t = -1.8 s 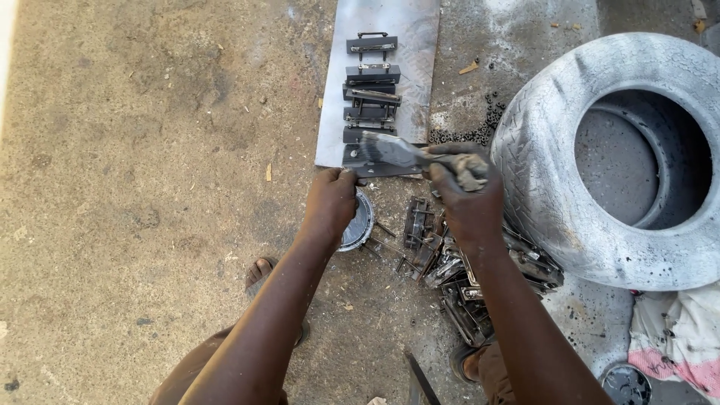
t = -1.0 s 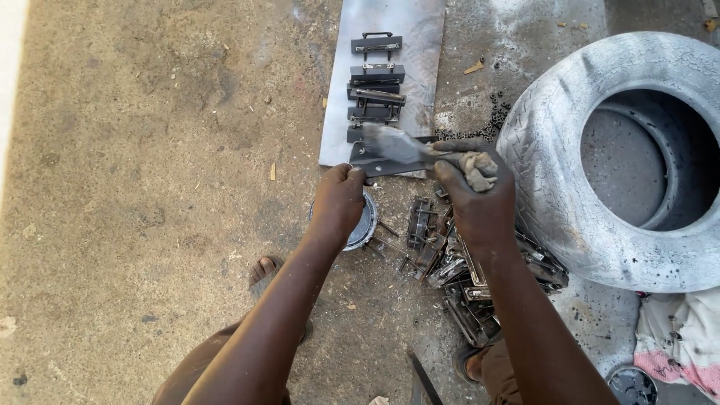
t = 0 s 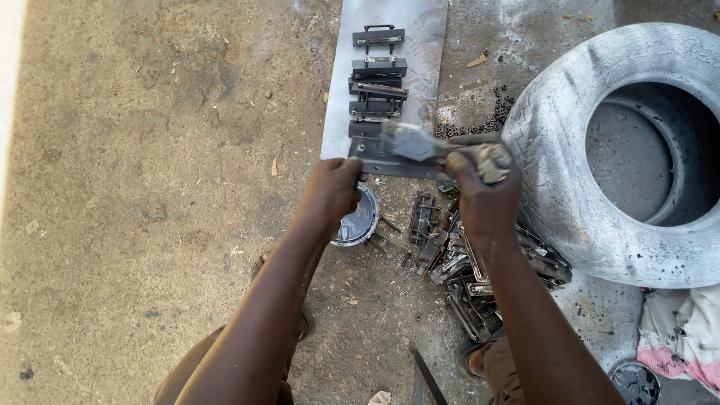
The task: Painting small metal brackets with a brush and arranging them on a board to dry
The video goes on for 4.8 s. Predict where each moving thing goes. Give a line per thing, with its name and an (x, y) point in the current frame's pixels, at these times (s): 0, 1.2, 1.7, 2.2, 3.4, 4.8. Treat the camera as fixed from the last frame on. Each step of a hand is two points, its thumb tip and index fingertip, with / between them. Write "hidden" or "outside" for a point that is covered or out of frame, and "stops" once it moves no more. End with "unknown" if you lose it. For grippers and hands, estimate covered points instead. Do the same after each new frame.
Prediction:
paintbrush with rag around handle: (433, 149) (478, 135) (433, 135) (498, 122) (474, 137) (443, 161)
gray metal angle bracket: (394, 160) (397, 146) (389, 137) (390, 136) (399, 145) (417, 168)
left hand: (359, 166)/(366, 179) (360, 170)/(355, 174) (355, 164)/(348, 167) (350, 166)/(346, 167) (364, 167)/(365, 169) (377, 172)/(385, 182)
right hand: (453, 155)/(457, 143) (499, 137)/(504, 127) (454, 151)/(462, 134) (513, 136)/(520, 128) (496, 141)/(500, 132) (486, 148)/(487, 144)

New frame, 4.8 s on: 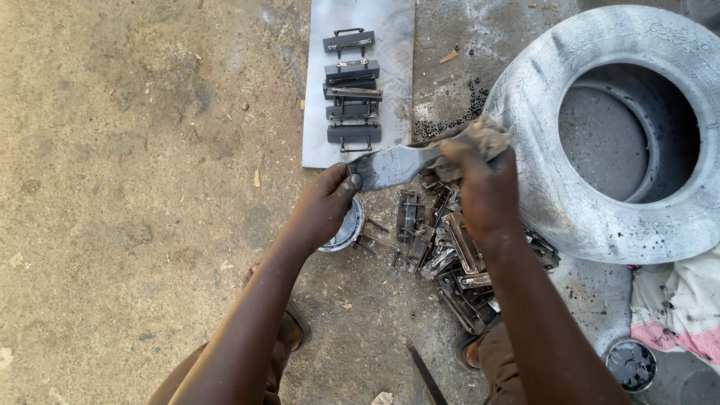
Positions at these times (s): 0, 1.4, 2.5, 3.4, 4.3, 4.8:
paintbrush with rag around handle: (414, 161) (428, 144) (458, 166) (415, 243) hidden hidden
gray metal angle bracket: (391, 169) (394, 166) (403, 183) (258, 101) (316, 131) (298, 116)
left hand: (353, 177)/(362, 186) (353, 183)/(357, 185) (358, 191)/(361, 188) (262, 152)/(263, 152) (307, 177)/(310, 177) (297, 174)/(298, 170)
right hand: (454, 144)/(455, 141) (463, 145)/(470, 129) (506, 139)/(498, 136) (398, 210)/(398, 213) (365, 250)/(366, 248) (355, 259)/(366, 254)

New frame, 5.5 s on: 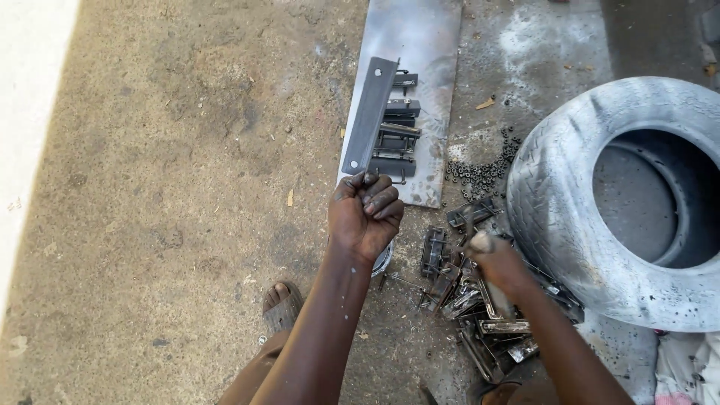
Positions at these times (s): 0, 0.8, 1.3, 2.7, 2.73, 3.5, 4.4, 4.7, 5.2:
paintbrush with rag around handle: (495, 287) (493, 237) (550, 199) (510, 225) (508, 224) (477, 233) (486, 191) (487, 197) (485, 251)
gray metal angle bracket: (370, 116) (432, 120) (429, 141) (422, 129) (422, 128) (429, 127) (446, 142) (461, 156) (458, 176)
two-bolt U-shaped clamp: (469, 228) (496, 147) (675, 174) (506, 146) (511, 143) (482, 148) (459, 150) (466, 151) (472, 170)
left hand: (366, 180)/(364, 181) (415, 190)/(411, 194) (422, 202)/(414, 211) (409, 194)/(404, 199) (409, 194)/(404, 199) (416, 193)/(410, 199) (426, 200)/(424, 208) (436, 207)/(436, 214) (435, 211)/(441, 211)
right hand: (464, 260)/(467, 250) (488, 190)/(482, 181) (603, 175)/(625, 167) (508, 167)/(508, 169) (508, 167)/(508, 168) (477, 177)/(472, 177) (462, 184)/(470, 167) (472, 198)/(480, 177) (479, 209)/(475, 201)

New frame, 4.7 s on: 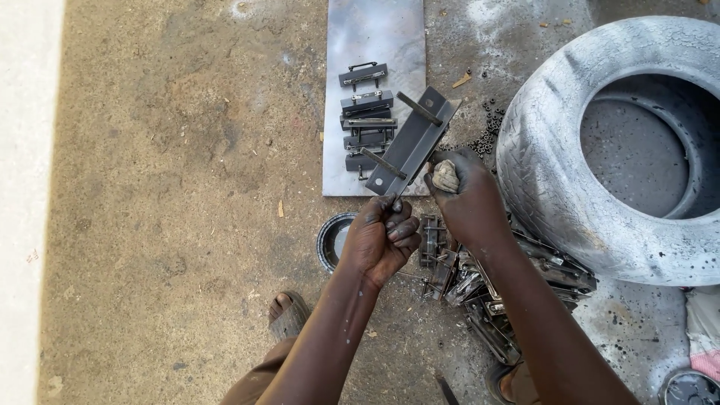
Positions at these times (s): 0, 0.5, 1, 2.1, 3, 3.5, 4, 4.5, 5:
paintbrush with rag around handle: (446, 180) (458, 235) (438, 239) (420, 257) (417, 266) (423, 266) (415, 235) (364, 236) (365, 227)
gray metal angle bracket: (412, 143) (416, 163) (418, 147) (375, 180) (414, 197) (402, 203) (308, 264) (291, 206) (291, 209)
two-bolt U-shaped clamp: (414, 137) (425, 155) (435, 172) (381, 205) (401, 198) (400, 189) (303, 239) (294, 184) (290, 193)
left hand: (396, 199)/(397, 206) (396, 203)/(403, 202) (371, 189)/(382, 198) (351, 190)/(399, 184) (415, 240)/(392, 188) (414, 244)/(376, 178) (313, 266)/(274, 236) (319, 216)/(263, 189) (307, 218)/(260, 202)
right hand: (430, 184)/(436, 161) (443, 193)/(442, 185) (421, 186)/(420, 175) (411, 203)/(402, 207) (380, 212)/(377, 199) (396, 211)/(397, 215) (411, 200)/(447, 205) (365, 238)/(375, 223) (361, 236)/(366, 217)

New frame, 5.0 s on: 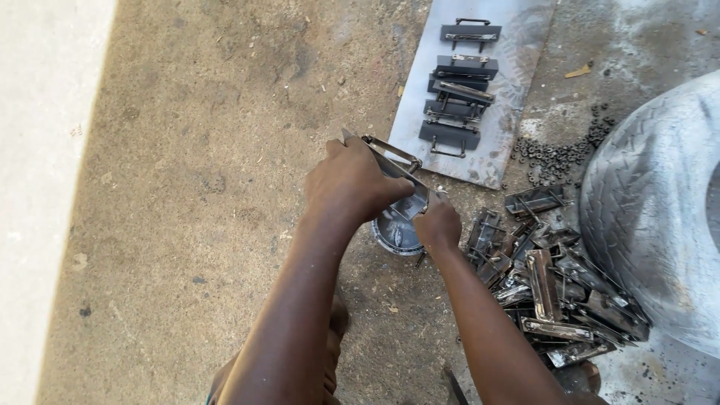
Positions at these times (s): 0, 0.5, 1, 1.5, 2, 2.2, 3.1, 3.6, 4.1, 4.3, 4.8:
paintbrush with rag around handle: (428, 206) (435, 235) (574, 202) (513, 213) (504, 210) (512, 207) (502, 214) (486, 223) (472, 233) (482, 228) (495, 225)
gray metal angle bracket: (388, 171) (408, 160) (442, 135) (433, 125) (445, 130) (442, 130) (406, 225) (410, 226) (406, 226) (410, 224) (414, 223)
two-bolt U-shaped clamp: (393, 153) (422, 137) (472, 130) (462, 131) (478, 137) (475, 133) hidden hidden hidden hidden hidden
left hand: (407, 188)/(351, 152) (436, 190)/(383, 135) (440, 196)/(423, 109) (432, 189)/(423, 101) (440, 193)/(442, 109) (437, 190)/(434, 106) (425, 210)/(372, 208) (425, 207)/(371, 214) (421, 210)/(374, 210) (426, 208)/(376, 209) (432, 204)/(375, 207)
right hand: (421, 214)/(430, 196) (435, 225)/(449, 226) (629, 216)/(610, 225) (565, 222)/(551, 232) (553, 219)/(536, 229) (558, 220)/(539, 228) (535, 229)/(535, 213) (511, 240)/(513, 227) (494, 248)/(497, 239) (504, 245)/(507, 236) (526, 236)/(525, 227)

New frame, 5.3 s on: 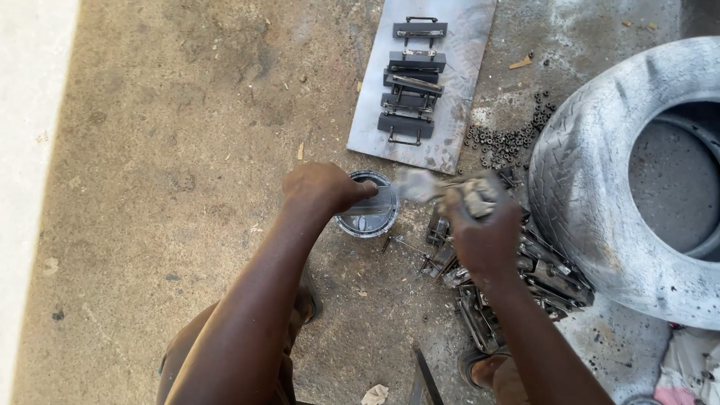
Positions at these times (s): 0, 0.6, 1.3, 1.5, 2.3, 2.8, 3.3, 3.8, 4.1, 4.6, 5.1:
paintbrush with rag around handle: (433, 188) (475, 191) (433, 245) (399, 249) (521, 248) (484, 240) (462, 204) (466, 194) (469, 194) (472, 195) (464, 215)
gray metal angle bracket: (369, 200) (385, 186) (417, 170) (417, 173) (406, 155) (414, 163) (421, 165) (435, 169) (442, 177) (440, 170) (439, 206)
two-bolt U-shaped clamp: hidden (409, 185) (431, 159) (437, 165) (394, 168) (396, 174) (401, 175) (415, 179) (418, 186) (417, 190) hidden
two-bolt U-shaped clamp: (406, 250) (406, 250) (406, 250) (406, 250) (517, 167) (471, 171) (444, 174) (450, 164) (447, 171) (439, 161) (431, 204)
left hand: (377, 185)/(333, 195) (382, 144)/(375, 193) (396, 141)/(412, 194) (395, 138)/(414, 195) (384, 130)/(403, 177) (394, 136)/(406, 185) (396, 141)/(410, 188) (411, 149)/(418, 191) (423, 158)/(420, 198) (410, 150)/(431, 201) (403, 204)/(387, 202)
right hand: (451, 193)/(454, 187) (441, 188)/(446, 166) (440, 249)/(442, 253) (405, 260)/(408, 261) (509, 188)/(498, 196) (463, 188)/(459, 193) (448, 196)/(449, 185) (444, 188)/(457, 164) (436, 189)/(463, 169) (440, 200)/(464, 171) (449, 228)/(469, 197)

